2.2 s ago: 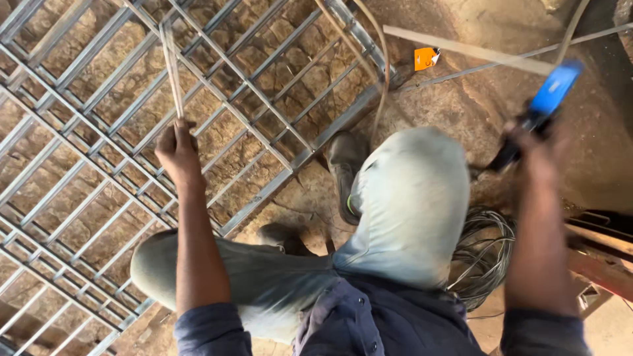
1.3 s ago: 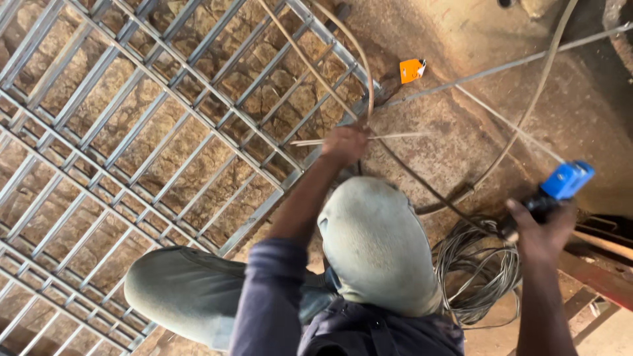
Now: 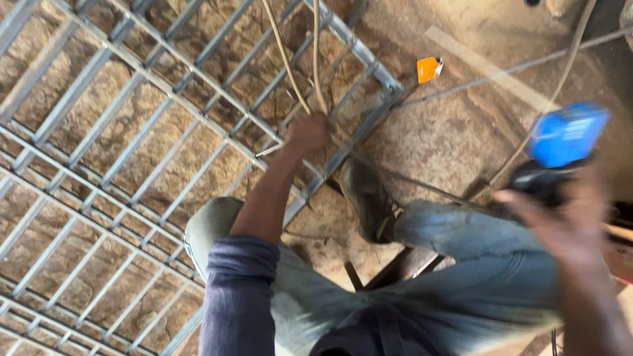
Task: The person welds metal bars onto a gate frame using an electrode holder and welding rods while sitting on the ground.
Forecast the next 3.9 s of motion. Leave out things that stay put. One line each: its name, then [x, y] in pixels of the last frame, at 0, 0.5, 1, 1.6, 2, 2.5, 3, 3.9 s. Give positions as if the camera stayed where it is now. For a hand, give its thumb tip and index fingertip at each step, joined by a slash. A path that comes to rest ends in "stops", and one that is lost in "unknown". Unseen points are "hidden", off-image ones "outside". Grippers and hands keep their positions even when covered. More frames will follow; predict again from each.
blue and black electrode holder: [556, 160] [399, 189] [622, 305] [569, 238] [398, 172] [401, 172] [403, 174] [397, 181]
bunch of welding rods: [302, 136] [309, 70] [399, 81] [332, 59] [219, 53] [234, 42] [249, 97] [265, 89]
welding cable: [320, 104] [301, 109] [381, 96] [352, 82] [265, 116] [275, 105] [270, 131] [275, 141]
left hand: [326, 133]/[322, 127] [314, 82]/[301, 88] [408, 100]/[394, 96] [353, 52]/[341, 46] [243, 72]/[221, 53] [252, 49]/[211, 20] [265, 95]/[257, 91] [264, 94]/[256, 90]
right hand: [510, 200]/[538, 178] [380, 200]/[410, 177] outside/[632, 270] [528, 246]/[538, 229] [384, 194]/[408, 167] [399, 194]/[410, 163] [402, 198]/[416, 166] [397, 203]/[408, 173]

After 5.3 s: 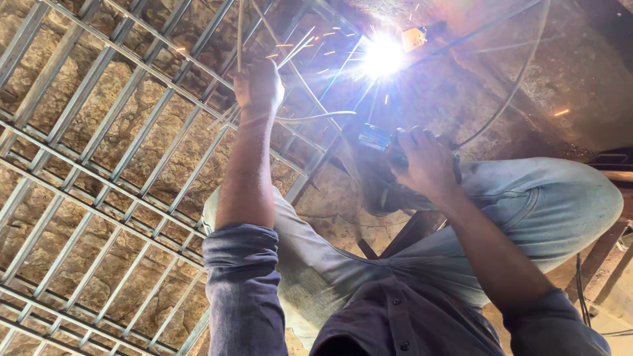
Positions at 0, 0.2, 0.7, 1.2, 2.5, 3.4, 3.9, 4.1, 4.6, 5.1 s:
blue and black electrode holder: [392, 144] [391, 144] [390, 143] [389, 142] [384, 140] [384, 132] [344, 144] [337, 150] [340, 139] [338, 138]
bunch of welding rods: [269, 73] [269, 74] [270, 75] [271, 76] [273, 80] [263, 76] [240, 103] [237, 107] [242, 102] [246, 97]
left hand: [272, 78]/[266, 73] [269, 77]/[255, 65] [268, 76]/[261, 71] [272, 81]/[266, 79] [274, 85]/[270, 85] [262, 78]/[260, 76] [252, 78]/[250, 80] [248, 88]/[247, 82] [247, 93]/[242, 97] [250, 91]/[247, 96]
right hand: [393, 162]/[400, 133] [390, 160]/[400, 133] [391, 164]/[401, 131] [390, 164]/[398, 129] [384, 163]/[393, 128] [377, 155]/[393, 125] [362, 170]/[359, 130] [350, 176]/[348, 136] [352, 161]/[349, 124] [348, 159]/[347, 125]

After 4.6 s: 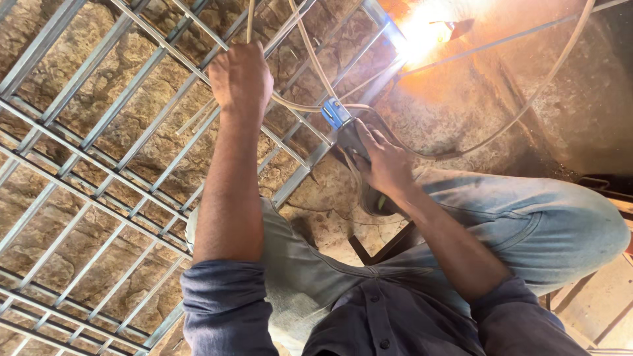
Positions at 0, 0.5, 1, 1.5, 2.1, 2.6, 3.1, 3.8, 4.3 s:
blue and black electrode holder: [347, 133] [345, 131] [344, 129] [340, 132] [343, 131] [408, 98] [340, 134] [345, 126] [343, 131]
left hand: [249, 66]/[243, 70] [253, 65]/[249, 69] [254, 69]/[250, 70] [253, 67]/[250, 64] [252, 72]/[252, 61] [251, 72]/[251, 61] [246, 72]/[250, 58] [247, 73]/[247, 62] [252, 73]/[245, 75]
right hand: [356, 157]/[360, 119] [352, 155]/[357, 118] [353, 154]/[356, 115] [351, 158]/[354, 119] [353, 157]/[358, 117] [390, 125]/[419, 94] [347, 161]/[354, 123] [349, 156]/[360, 118] [351, 156]/[355, 117]

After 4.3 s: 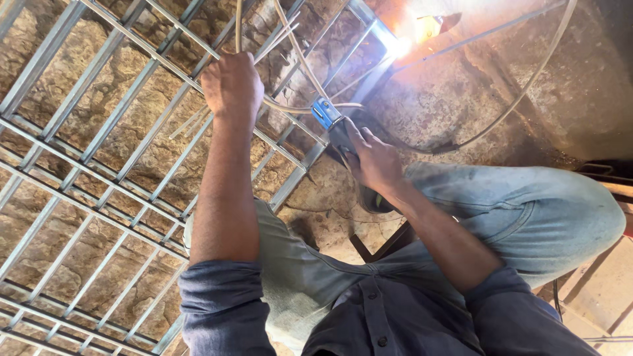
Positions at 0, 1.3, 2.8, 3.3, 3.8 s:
left hand: [245, 78]/[238, 81] [246, 71]/[240, 75] [249, 61]/[247, 64] [245, 76]/[240, 76] [246, 73]/[239, 78]

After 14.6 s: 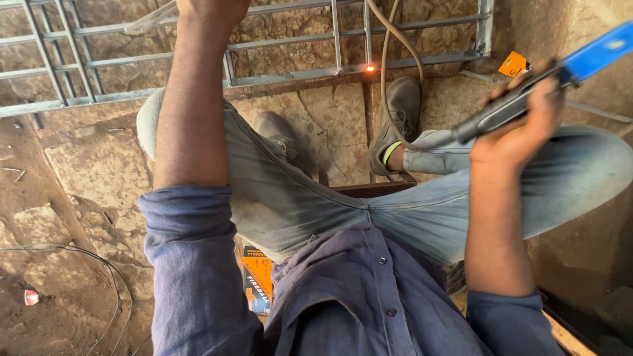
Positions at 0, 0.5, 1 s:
blue and black electrode holder: [549, 84] outside [349, 36]
welding cable: [384, 79] [320, 47] [301, 102]
right hand: [542, 88]/[542, 66] outside [352, 19]/[342, 30]

